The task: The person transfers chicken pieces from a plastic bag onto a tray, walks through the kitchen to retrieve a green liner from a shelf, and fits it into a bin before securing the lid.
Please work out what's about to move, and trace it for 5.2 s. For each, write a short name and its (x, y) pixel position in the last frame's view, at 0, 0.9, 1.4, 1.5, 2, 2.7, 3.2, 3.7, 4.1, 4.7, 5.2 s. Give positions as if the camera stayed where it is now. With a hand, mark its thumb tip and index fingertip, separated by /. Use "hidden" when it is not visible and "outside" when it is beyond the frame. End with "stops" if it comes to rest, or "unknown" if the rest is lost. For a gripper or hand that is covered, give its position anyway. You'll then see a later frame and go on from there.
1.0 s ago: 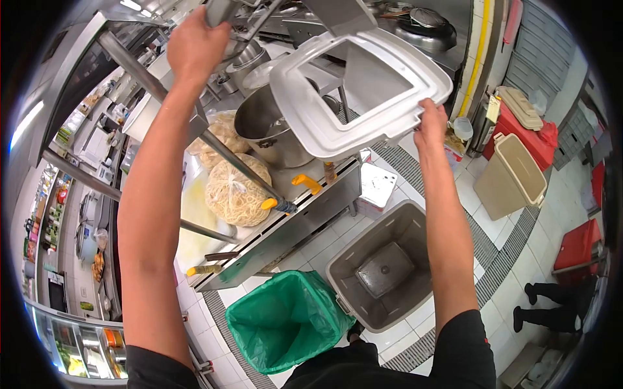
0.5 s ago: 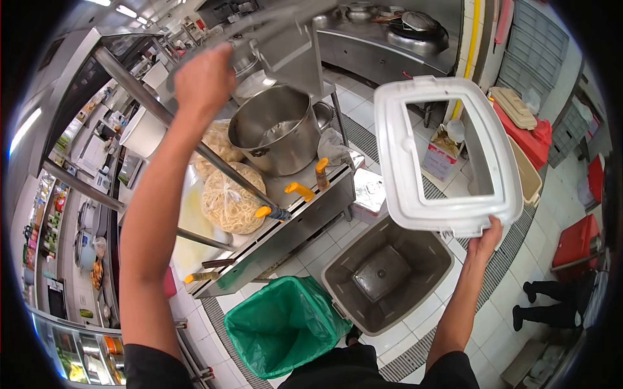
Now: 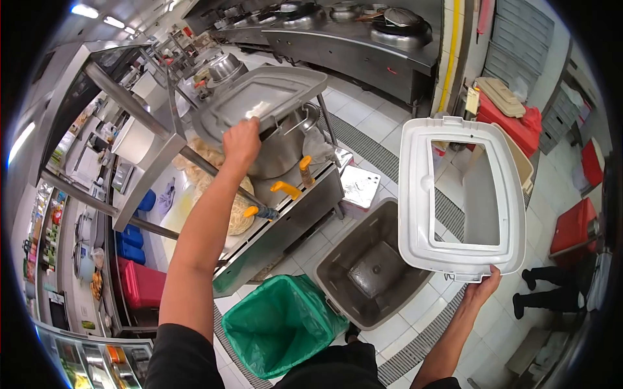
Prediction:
white bin lid with flap: (462, 196) (445, 224) (287, 361) (257, 383) (240, 339) (273, 329) (270, 332) (271, 331) (268, 333) (264, 333) (262, 333)
grey bin lid: (261, 99) (242, 135) stops
left hand: (250, 131)/(253, 128) (315, 165)/(313, 160) (200, 318)/(215, 307) (188, 347)/(204, 355) (217, 365)/(216, 358) (253, 363)/(245, 357) (239, 363)/(239, 363) (239, 357)/(241, 359) (235, 356)/(234, 357) (235, 354)/(238, 353) (245, 322)/(237, 316)
right hand: (493, 266)/(498, 258) (509, 295)/(517, 277) outside/(443, 344) outside/(381, 360) (285, 350)/(285, 322) (322, 326)/(329, 314) (314, 322)/(335, 313) (310, 316)/(322, 311) (307, 310)/(321, 299) (296, 314)/(305, 306) (319, 330)/(331, 323)

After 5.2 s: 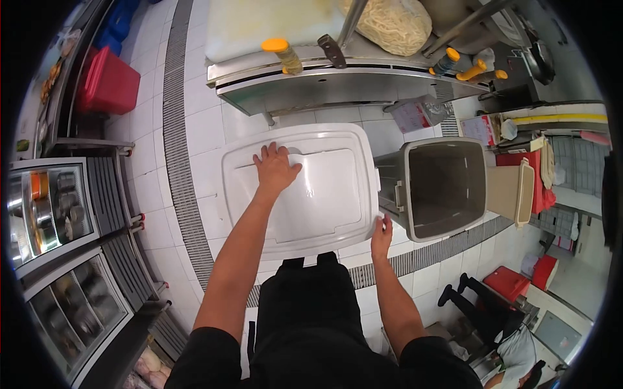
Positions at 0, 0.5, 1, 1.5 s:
white bin lid with flap: (301, 190) (297, 196) (306, 183) (318, 169)
bin with green liner: (425, 213) (425, 213) (310, 187) (329, 171)
empty grey-brown bin: (443, 189) (443, 189) (443, 189) (443, 166)
left hand: (294, 164)/(283, 150) (303, 305)/(302, 295) (240, 212)/(222, 204) (251, 193)/(233, 184)
right hand: (379, 218)/(386, 214) (379, 230)/(371, 229) (413, 239)/(411, 242) (417, 207)/(423, 210)

